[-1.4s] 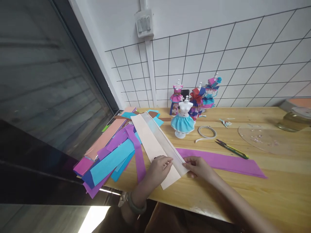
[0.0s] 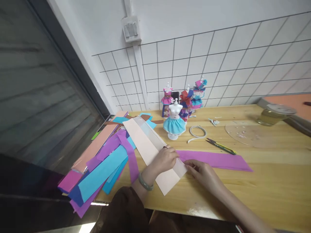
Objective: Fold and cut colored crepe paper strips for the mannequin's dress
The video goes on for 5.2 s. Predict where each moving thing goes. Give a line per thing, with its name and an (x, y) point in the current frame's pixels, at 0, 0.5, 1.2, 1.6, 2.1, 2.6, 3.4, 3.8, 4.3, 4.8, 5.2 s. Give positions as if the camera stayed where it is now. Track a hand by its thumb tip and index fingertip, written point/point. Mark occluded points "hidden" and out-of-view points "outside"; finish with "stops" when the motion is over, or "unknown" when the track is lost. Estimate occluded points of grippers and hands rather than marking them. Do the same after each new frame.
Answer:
black and yellow snips: (222, 147) (216, 144) (202, 172) (195, 175) (191, 172) (190, 170) stops
right hand: (187, 165)/(184, 168) (222, 148)/(219, 148) (204, 174)/(200, 178) (197, 177)/(197, 184) (192, 172)/(192, 180) (191, 171)/(190, 176) stops

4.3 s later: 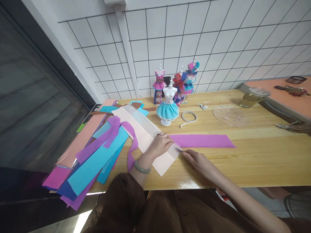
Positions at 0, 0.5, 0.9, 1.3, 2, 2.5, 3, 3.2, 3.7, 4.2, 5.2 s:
black and yellow snips: (183, 152) (183, 152) (184, 152) (183, 151) (181, 150) (182, 149) (182, 148) (180, 148) (181, 148) (179, 147) (178, 145)
left hand: (173, 143)/(175, 143) (173, 143)/(175, 143) (173, 143)/(175, 143) (173, 143)/(175, 143) (174, 143)/(174, 143) (170, 140)/(174, 139) stops
right hand: (184, 153)/(181, 157) (184, 153)/(181, 156) (183, 152)/(181, 156) (184, 152)/(181, 157) (181, 150)/(180, 156) (182, 150)/(183, 157) (180, 149)/(181, 155) (179, 148)/(180, 155) (180, 148)/(182, 156) (178, 148)/(178, 153) (178, 147)/(177, 152)

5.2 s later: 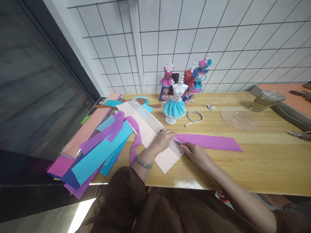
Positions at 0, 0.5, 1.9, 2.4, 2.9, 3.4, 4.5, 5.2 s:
pale pink crepe paper sheet: (148, 131) (148, 131) (148, 132) (148, 132) (149, 132) (150, 132) (154, 133) (163, 139)
black and yellow snips: (182, 144) (180, 143) (179, 142) (186, 145) (195, 144) (187, 142) (190, 142) (199, 142)
left hand: (172, 137)/(179, 135) (173, 136)/(179, 136) (172, 136)/(179, 135) (172, 136)/(178, 135) (173, 136)/(178, 135) (168, 133)/(173, 128) unknown
right hand: (182, 146)/(181, 151) (180, 144)/(179, 149) (179, 143)/(179, 148) (185, 146)/(183, 149) (188, 145)/(186, 142) (182, 144)/(183, 149) (184, 144)/(188, 149) (193, 144)/(197, 150)

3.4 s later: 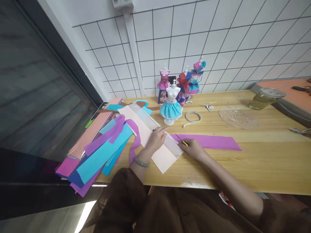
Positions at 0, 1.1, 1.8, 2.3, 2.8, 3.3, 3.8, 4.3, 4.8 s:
pale pink crepe paper sheet: (149, 133) (152, 134) (160, 139) (167, 144) (168, 144) (166, 144) stops
black and yellow snips: (184, 142) (187, 142) (196, 141) (211, 149) (214, 148) (206, 152) (206, 152) (203, 150) (199, 147)
right hand: (179, 144)/(181, 149) (181, 144)/(185, 149) (189, 144)/(194, 150) (205, 152)/(204, 157) (208, 149)/(206, 152) (208, 155)/(208, 154) (208, 154)/(209, 157) (205, 151)/(206, 153) (199, 148)/(202, 150)

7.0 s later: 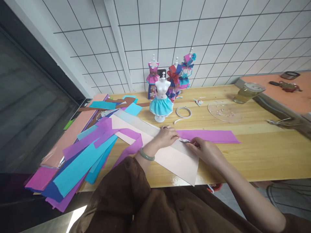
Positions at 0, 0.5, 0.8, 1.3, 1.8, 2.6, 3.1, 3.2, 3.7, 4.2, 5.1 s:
black and yellow snips: (187, 142) (187, 141) (187, 141) (185, 140) (185, 141) (183, 139) (182, 139) (182, 139) (179, 137) (179, 137) (176, 135)
left hand: (179, 137)/(179, 139) (179, 137)/(179, 138) (176, 135)/(176, 137) (176, 135)/(175, 137) (174, 134)/(175, 135) (172, 133)/(171, 135) (171, 133)/(172, 134) (171, 133)/(170, 135) (170, 133)/(170, 135) (169, 132)/(170, 133) (167, 131)/(168, 132)
right hand: (188, 144)/(192, 146) (188, 143)/(191, 146) (188, 143)/(191, 146) (184, 142)/(187, 144) (185, 142)/(187, 144) (180, 140)/(183, 142) (181, 140)/(183, 142) (181, 140)/(183, 142) (178, 139)/(181, 141) (179, 139)/(181, 141) (174, 137)/(177, 139)

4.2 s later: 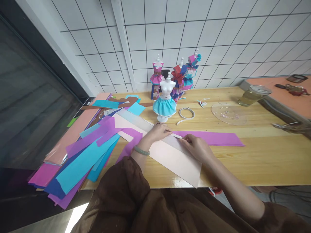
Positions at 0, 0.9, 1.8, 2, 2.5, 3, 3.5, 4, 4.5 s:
black and yellow snips: (182, 138) (178, 136) (176, 135) (175, 135) (176, 135) (173, 133) (173, 133) (176, 136) (195, 168)
left hand: (172, 133)/(172, 134) (170, 132)/(171, 133) (167, 131)/(167, 132) (166, 131)/(167, 132) (166, 130)/(167, 132) (166, 130)/(167, 131) (166, 130)/(167, 131) (166, 130)/(167, 131) (161, 128)/(162, 128)
right hand: (182, 140)/(184, 143) (177, 138)/(180, 140) (175, 137)/(178, 139) (174, 137)/(177, 138) (175, 136)/(178, 139) (172, 135)/(175, 137) (172, 135)/(174, 137) (176, 138)/(178, 137) (191, 171)/(190, 163)

